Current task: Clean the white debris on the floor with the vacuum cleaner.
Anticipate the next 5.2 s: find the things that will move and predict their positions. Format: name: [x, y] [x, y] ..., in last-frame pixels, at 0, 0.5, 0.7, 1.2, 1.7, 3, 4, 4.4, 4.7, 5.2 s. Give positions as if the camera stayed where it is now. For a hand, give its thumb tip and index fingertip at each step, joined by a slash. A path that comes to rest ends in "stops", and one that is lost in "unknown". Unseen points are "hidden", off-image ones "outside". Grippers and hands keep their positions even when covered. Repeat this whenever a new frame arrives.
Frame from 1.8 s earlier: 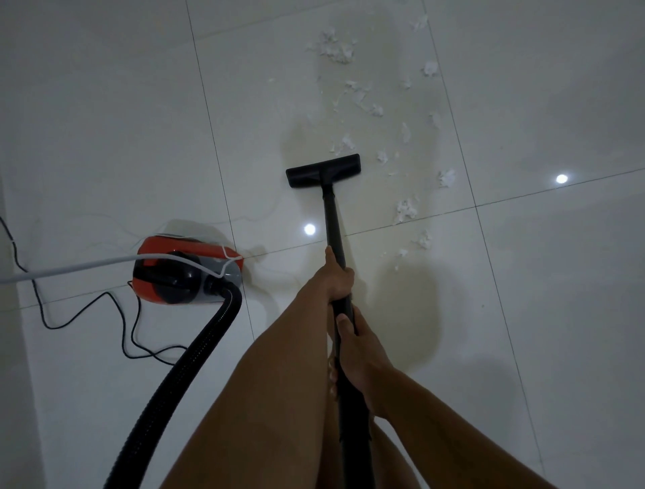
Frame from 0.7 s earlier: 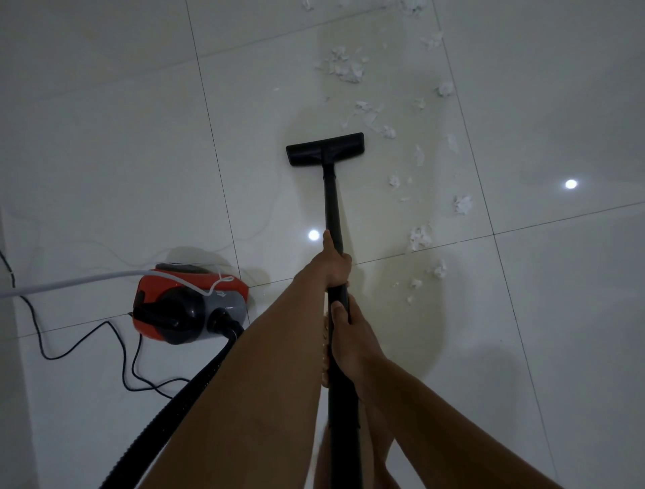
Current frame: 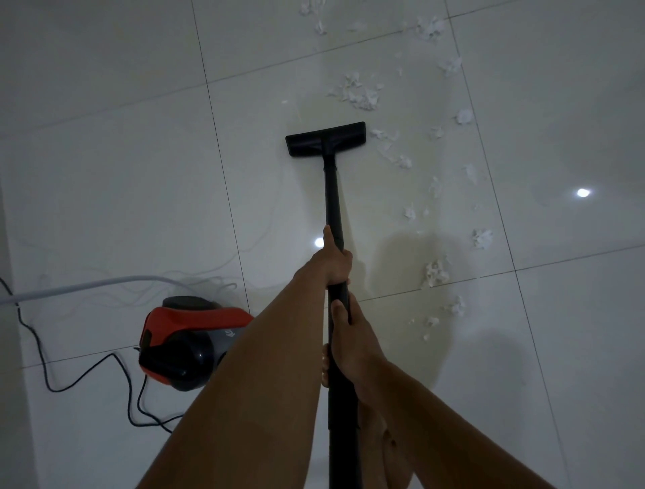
black vacuum wand with floor nozzle: [333, 209] [325, 190] [325, 185] [346, 204] [353, 161] [329, 108] [301, 31] [301, 42] [301, 27] outside
left hand: [347, 254]/[324, 225] [340, 234]/[318, 207] [338, 231]/[316, 203] [362, 249]/[337, 223] [369, 211]/[343, 187] [342, 159]/[321, 139] [316, 95]/[297, 78] [312, 81]/[295, 63] [313, 64]/[294, 49] [309, 34]/[291, 21]
right hand: [337, 301]/[330, 291] [329, 276]/[325, 269] [328, 270]/[325, 262] [359, 297]/[346, 292] [369, 232]/[349, 241] [330, 179]/[321, 197] [309, 68]/[307, 83] unknown

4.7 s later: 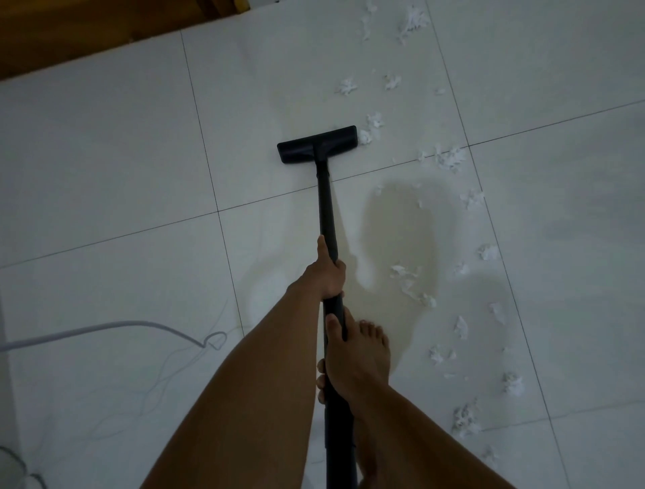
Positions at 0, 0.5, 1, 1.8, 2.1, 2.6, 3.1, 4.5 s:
black vacuum wand with floor nozzle: [326, 219] [322, 183] [319, 168] [311, 163] [296, 130] [280, 55] [278, 40] [347, 392]
left hand: [340, 263]/[319, 235] [335, 227]/[314, 203] [334, 211]/[312, 189] [326, 208]/[302, 192] [318, 174]/[297, 169] [294, 113]/[279, 101] [294, 95]/[281, 88] [363, 431]/[333, 389]

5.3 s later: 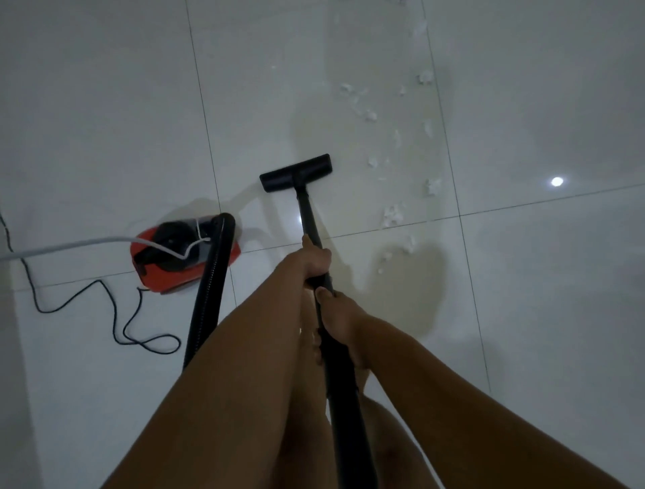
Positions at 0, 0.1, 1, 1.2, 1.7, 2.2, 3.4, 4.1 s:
black vacuum wand with floor nozzle: [308, 222] [310, 239] [337, 359] [361, 372] [435, 393] [445, 384] [431, 334] [433, 303]
red and black vacuum cleaner canister: [184, 254] [185, 258] [196, 294] [203, 306] [229, 327] [237, 326] [236, 303] [236, 303]
left hand: [326, 254]/[304, 236] [327, 271]/[305, 250] [354, 380]/[335, 349] [374, 391]/[352, 361] [448, 424]/[418, 388] [455, 415]/[424, 382] [449, 375]/[419, 342] [443, 334]/[416, 307]
right hand: [323, 292]/[312, 306] [325, 317]/[312, 331] [350, 458]/[341, 479] [387, 484]/outside outside/[445, 480] outside/[461, 460] [440, 434]/[429, 426] [455, 394]/[438, 388]

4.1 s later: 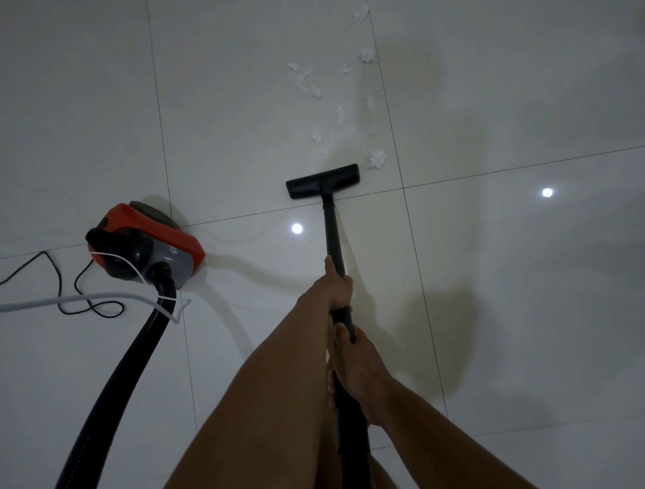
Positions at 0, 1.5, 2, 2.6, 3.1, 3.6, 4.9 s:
black vacuum wand with floor nozzle: [333, 241] hidden [313, 136] [308, 98] [299, 82] [289, 49] outside
red and black vacuum cleaner canister: [146, 245] hidden [141, 264] stops

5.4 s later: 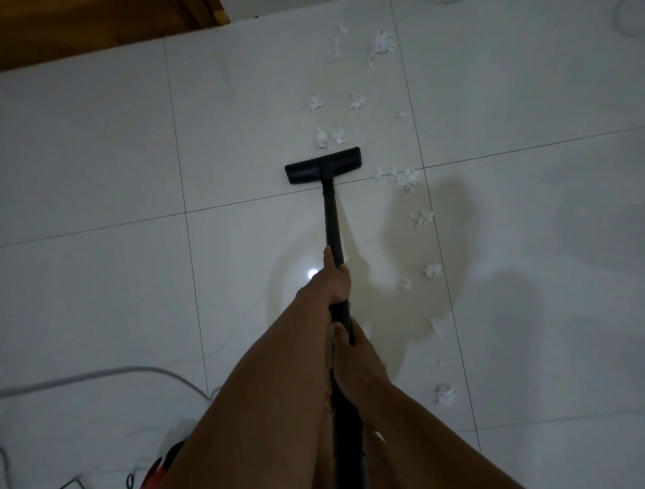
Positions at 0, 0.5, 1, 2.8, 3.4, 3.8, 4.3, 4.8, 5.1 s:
black vacuum wand with floor nozzle: [333, 230] [324, 204] [316, 178] [305, 71] [301, 46] [302, 46] [297, 19] outside outside
left hand: [343, 266]/[325, 246] [335, 241]/[317, 221] [326, 220]/[310, 201] [313, 113]/[299, 102] [310, 92]/[297, 81] [312, 89]/[299, 81] [309, 76]/[301, 80] [303, 55]/[298, 67] [298, 38]/[296, 49]
right hand: [334, 315]/[332, 314] [325, 292]/[323, 284] [312, 262]/[305, 268] [295, 130]/[308, 151] [291, 103]/[291, 115] [289, 97]/[291, 132] [280, 31]/[278, 54] outside/[254, 16] outside

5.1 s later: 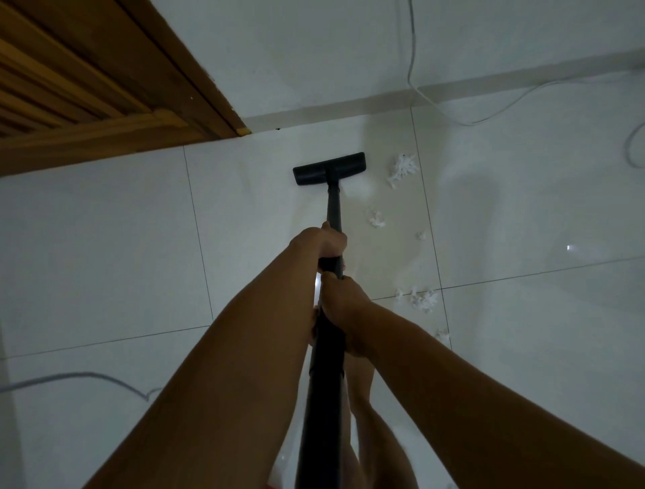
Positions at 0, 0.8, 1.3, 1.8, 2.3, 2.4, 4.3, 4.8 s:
black vacuum wand with floor nozzle: [334, 212] [328, 191] [325, 174] [330, 228] [340, 313] [342, 334] hidden hidden
red and black vacuum cleaner canister: hidden [265, 451] [261, 433] [280, 481] hidden hidden hidden hidden
left hand: [341, 241]/[334, 231] [335, 222]/[325, 225] [331, 202]/[320, 197] [336, 252]/[324, 240] [344, 331]/[331, 308] [348, 347]/[333, 321] unknown
right hand: [323, 282]/[316, 290] [314, 246]/[298, 264] [314, 234]/[303, 245] [323, 304]/[313, 315] [347, 385]/[338, 410] [348, 439]/[342, 457] unknown

